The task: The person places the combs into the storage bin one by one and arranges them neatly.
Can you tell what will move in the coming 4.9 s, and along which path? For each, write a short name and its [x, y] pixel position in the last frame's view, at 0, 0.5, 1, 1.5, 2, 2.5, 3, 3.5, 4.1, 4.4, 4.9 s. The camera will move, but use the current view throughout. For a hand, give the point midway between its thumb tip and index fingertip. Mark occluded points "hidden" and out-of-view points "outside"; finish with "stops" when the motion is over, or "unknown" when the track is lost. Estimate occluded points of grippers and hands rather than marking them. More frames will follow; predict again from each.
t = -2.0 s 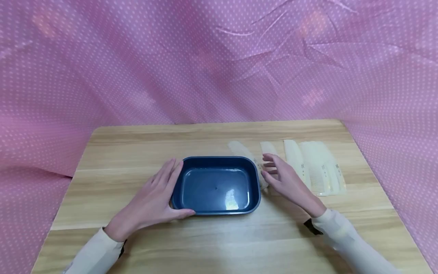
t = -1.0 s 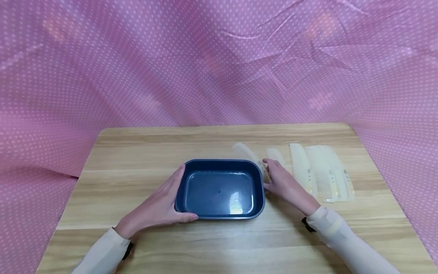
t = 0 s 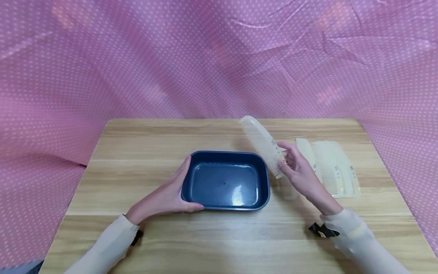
translucent cream comb: [264, 145] [240, 159] [226, 172] [222, 185] [222, 189] [222, 192] stops
right hand: [273, 153] [254, 162] [243, 170] [237, 178] [233, 183] [231, 187] [229, 187] [239, 177] [271, 168] [284, 161] [284, 172]

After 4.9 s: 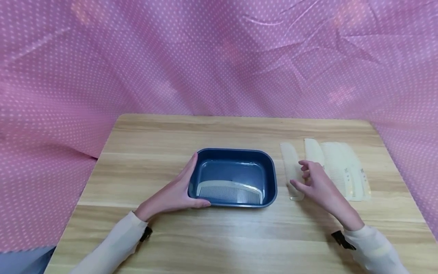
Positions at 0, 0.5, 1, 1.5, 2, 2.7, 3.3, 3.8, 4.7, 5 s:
translucent cream comb: [292, 170] [292, 166] [293, 165] [290, 164] [284, 155] [270, 149] [249, 162] [233, 176] [229, 184] [228, 187]
right hand: [292, 172] [292, 174] [291, 173] [292, 165] [291, 157] [282, 153] [265, 161] [247, 173] [240, 177] [238, 180]

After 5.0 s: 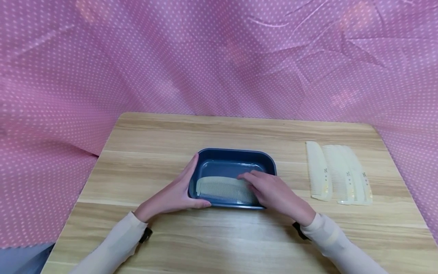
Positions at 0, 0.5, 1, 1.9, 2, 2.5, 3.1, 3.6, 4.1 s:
right hand: [239, 181] [239, 184] [238, 183] [255, 176] [258, 174] [274, 168] [297, 165] [304, 172] [309, 178]

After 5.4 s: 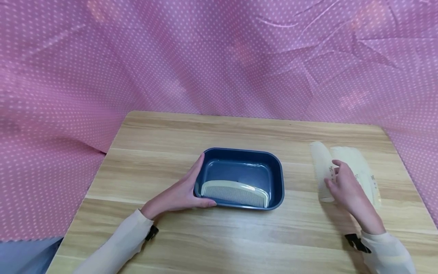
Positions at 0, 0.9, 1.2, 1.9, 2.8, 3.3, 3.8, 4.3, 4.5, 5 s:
translucent cream comb: [323, 170] [307, 164] [299, 163] [277, 166] [253, 172] [242, 178] [238, 185] [233, 189] [232, 190] [234, 194]
right hand: [326, 169] [313, 164] [306, 165] [289, 166] [268, 169] [256, 174] [249, 179] [245, 182] [244, 182] [243, 189]

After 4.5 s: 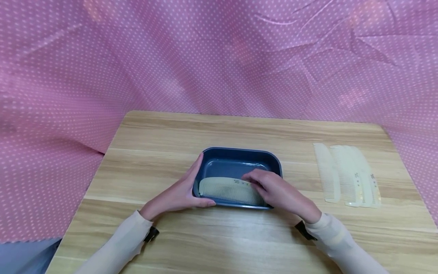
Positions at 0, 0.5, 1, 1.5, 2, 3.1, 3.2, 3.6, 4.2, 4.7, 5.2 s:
translucent cream comb: [327, 172] [327, 172] [327, 172] [327, 172] [327, 172] [327, 172] [327, 172] [327, 172] [327, 172] [340, 168] [334, 175]
right hand: [243, 182] [243, 188] [244, 183] [248, 174] [259, 169] [290, 168] [293, 167] [307, 169] [323, 170] [327, 174] [325, 175]

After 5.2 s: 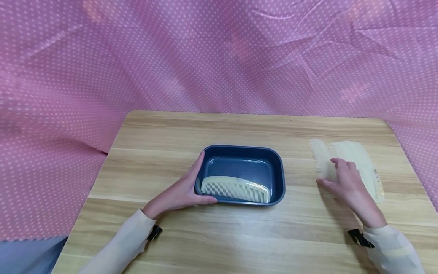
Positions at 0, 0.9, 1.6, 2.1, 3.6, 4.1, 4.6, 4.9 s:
translucent cream comb: [324, 165] [317, 165] [307, 155] [297, 155] [263, 158] [250, 168] [231, 184] [228, 184]
right hand: [323, 170] [318, 166] [315, 160] [309, 160] [276, 162] [264, 167] [250, 174] [248, 175]

